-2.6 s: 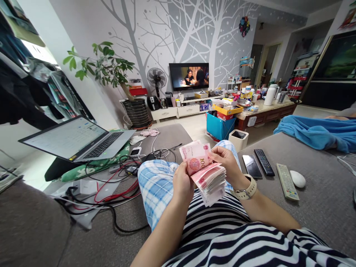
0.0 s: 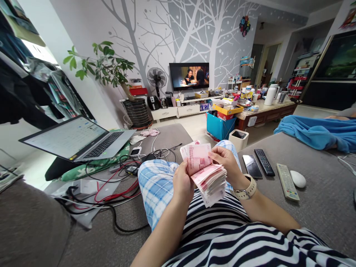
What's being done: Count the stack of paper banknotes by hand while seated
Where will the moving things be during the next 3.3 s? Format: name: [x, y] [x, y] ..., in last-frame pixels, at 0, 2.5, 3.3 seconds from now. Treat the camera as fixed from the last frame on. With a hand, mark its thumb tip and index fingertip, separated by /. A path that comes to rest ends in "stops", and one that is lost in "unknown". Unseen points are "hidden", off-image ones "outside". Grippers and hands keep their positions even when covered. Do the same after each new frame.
stack of pink banknotes: [205, 173] [222, 152] [219, 165]
left hand: [188, 160]/[193, 159] [224, 173]/[219, 149] [219, 171]/[219, 164]
right hand: [208, 153]/[212, 159] [218, 156]/[212, 151] [218, 164]/[212, 163]

